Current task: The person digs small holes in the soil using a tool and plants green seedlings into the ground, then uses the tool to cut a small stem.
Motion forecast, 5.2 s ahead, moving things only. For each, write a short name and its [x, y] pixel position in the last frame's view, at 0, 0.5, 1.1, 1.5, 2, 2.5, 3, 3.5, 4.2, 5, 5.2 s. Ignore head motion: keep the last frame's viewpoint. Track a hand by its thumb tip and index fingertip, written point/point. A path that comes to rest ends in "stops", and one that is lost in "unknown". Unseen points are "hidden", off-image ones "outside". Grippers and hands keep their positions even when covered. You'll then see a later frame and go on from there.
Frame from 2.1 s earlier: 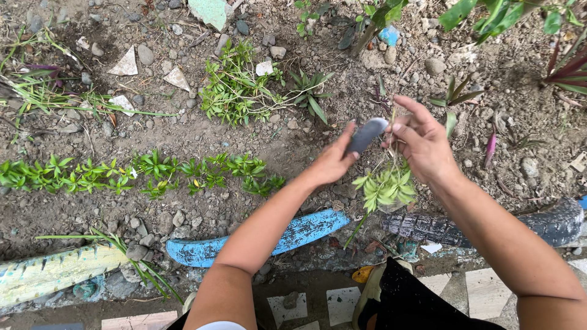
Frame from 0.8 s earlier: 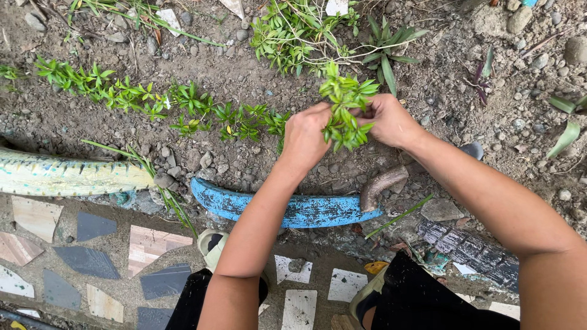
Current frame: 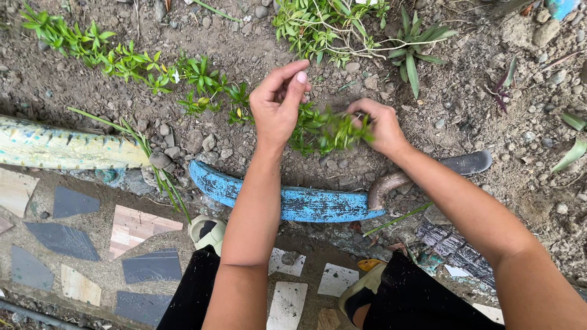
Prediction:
bolo knife with curved wooden handle: [424, 172] [424, 172] [424, 172] [424, 172] [422, 165] [353, 94] [316, 70] [327, 90] [324, 82] [328, 59] [347, 60]
small bunch of leafy green seedlings: [341, 130] [351, 109] [351, 112] [358, 91] [413, 79] [484, 82] [401, 110] [391, 111] [396, 104] [399, 105] [401, 102]
left hand: [302, 77]/[303, 63] [319, 82]/[321, 71] [321, 80]/[324, 71] [320, 74]/[322, 61] [400, 176]/[393, 157] [341, 103]/[358, 85] [306, 71]/[321, 59] [322, 84]/[329, 82] [313, 83]/[325, 72] [310, 61]/[338, 36] [354, 80]/[369, 45]
right hand: [352, 119]/[349, 113] [352, 114]/[356, 104] [353, 114]/[356, 103] [354, 105]/[357, 89] [396, 98]/[397, 80] [450, 70]/[448, 73] [371, 116]/[372, 106] [371, 120]/[374, 108] [373, 115]/[373, 110] [374, 118]/[381, 112] [374, 117]/[384, 110]

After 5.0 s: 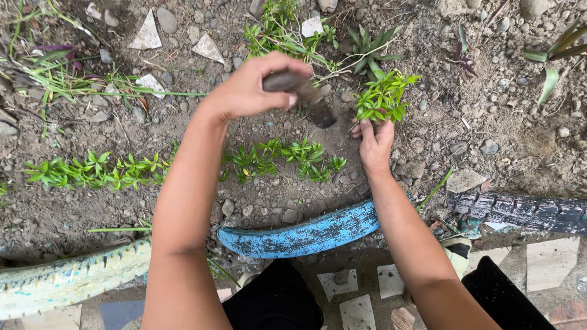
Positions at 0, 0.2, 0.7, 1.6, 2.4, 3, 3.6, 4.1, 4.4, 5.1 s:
bolo knife with curved wooden handle: [305, 92] [322, 84] [315, 67] [315, 76] [317, 75] [320, 96] [272, 80] [256, 72] [268, 77] [270, 69]
small bunch of leafy green seedlings: [383, 97] [384, 94] [387, 98] [393, 97] [389, 99] [374, 106] [364, 133] [338, 109] [347, 128] [348, 134]
left hand: [292, 104]/[307, 72] [338, 103]/[338, 67] [337, 41]/[328, 49] [332, 57]/[328, 60] [339, 76]/[338, 78] [340, 92]/[337, 93] [294, 70]/[290, 73] [278, 60]/[271, 65] [291, 58]/[284, 68] [277, 38]/[274, 54]
right hand: [365, 118]/[369, 110] [364, 117]/[371, 107] [364, 119]/[373, 109] [368, 117]/[377, 108] [367, 120]/[373, 112] [364, 119]/[360, 116] [369, 113]/[358, 108] [351, 133]/[350, 118] [340, 135]/[345, 118] [342, 137]/[348, 121]

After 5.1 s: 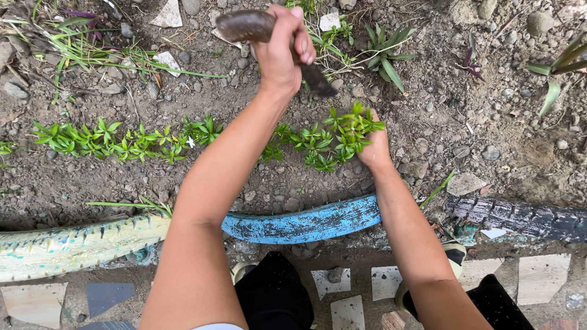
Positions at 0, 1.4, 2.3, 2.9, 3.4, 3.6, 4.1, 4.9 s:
bolo knife with curved wooden handle: [289, 50] [278, 51] [279, 69] [291, 54] [281, 28] [329, 75] [288, 96] [288, 96]
left hand: [302, 16]/[297, 33] [287, 22]/[285, 27] [286, 32]/[283, 43] [298, 22]/[295, 33] [305, 14]/[299, 28] [334, 87]/[333, 70] [334, 117]/[343, 111] [333, 121]/[343, 114]
right hand: [347, 130]/[355, 115] [348, 129]/[358, 114] [363, 114]/[359, 107] [350, 136]/[351, 122] [350, 134]/[354, 119] [356, 135]/[355, 118] [356, 120]/[360, 109] [369, 158]/[383, 126]

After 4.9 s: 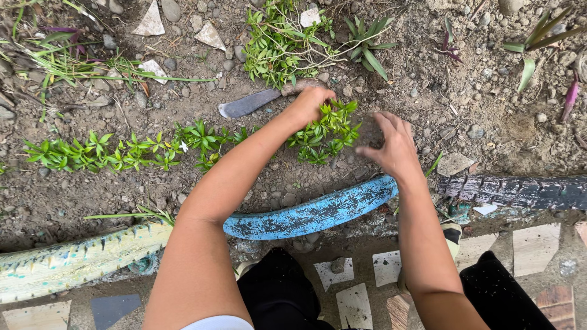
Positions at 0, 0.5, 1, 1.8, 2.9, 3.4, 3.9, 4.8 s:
small bunch of leafy green seedlings: [338, 123] [337, 123] [340, 119] [339, 115] [342, 133] [334, 134] [335, 131] [323, 136]
left hand: [323, 115]/[332, 107] [323, 117]/[332, 109] [336, 111]/[339, 108] [337, 111]/[341, 104] [300, 96]/[309, 88] [282, 81]/[286, 77] [295, 174]/[303, 173] [305, 85]/[316, 75]
right hand: [361, 147]/[372, 115] [353, 148]/[353, 120] [370, 136]/[360, 115] [332, 161]/[333, 138] [367, 141]/[357, 114] [331, 156]/[330, 114] [337, 135]/[331, 115] [329, 166]/[325, 156]

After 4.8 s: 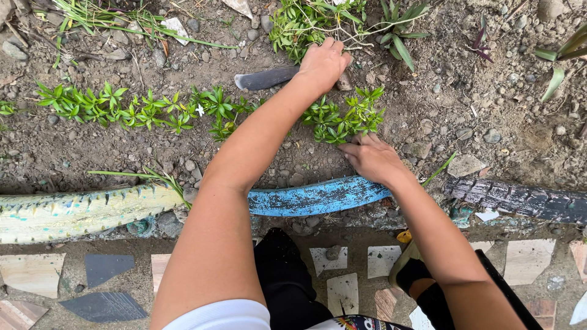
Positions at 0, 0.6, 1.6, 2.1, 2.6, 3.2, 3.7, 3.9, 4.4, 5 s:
bolo knife with curved wooden handle: [295, 73] [236, 34] [385, 204] [358, 190] [297, 181] [281, 203] [294, 178] [305, 177] [408, 146] [429, 125]
left hand: [331, 72]/[343, 62] [253, 47]/[237, 22] [400, 220]/[406, 211] [377, 207]/[381, 191] [312, 178]/[305, 172] [299, 196]/[292, 191] [312, 173]/[304, 167] [330, 168]/[318, 162] [448, 163]/[456, 142] [464, 127]/[459, 111]
right hand: [345, 157]/[341, 147] [360, 160]/[341, 147] [368, 138]/[357, 121] [370, 150]/[355, 144] [341, 160]/[321, 146] [342, 156]/[324, 147] [358, 155]/[337, 149] [362, 156]/[343, 146] [409, 126]/[406, 112] [411, 121]/[409, 108]

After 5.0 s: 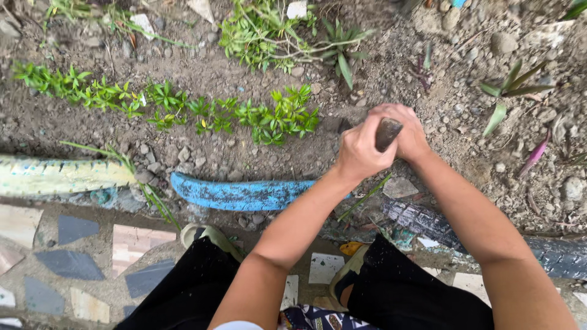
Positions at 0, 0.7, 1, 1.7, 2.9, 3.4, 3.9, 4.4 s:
bolo knife with curved wooden handle: [371, 132] [394, 152] [356, 150] [301, 168] [321, 112] [324, 137] [325, 179] [294, 164]
left hand: [398, 135]/[391, 118] [415, 172]/[423, 150] [371, 150]/[366, 131] [323, 155]/[312, 145] [339, 107]/[331, 105] [339, 134]/[336, 132] [338, 195]/[335, 188] [315, 156]/[306, 155]
right hand: [373, 129]/[371, 116] [375, 128]/[374, 117] [372, 138]/[371, 123] [342, 135]/[341, 123] [360, 132]/[366, 127] [361, 124]/[361, 119] [329, 136]/[326, 124] [340, 142]/[333, 131]

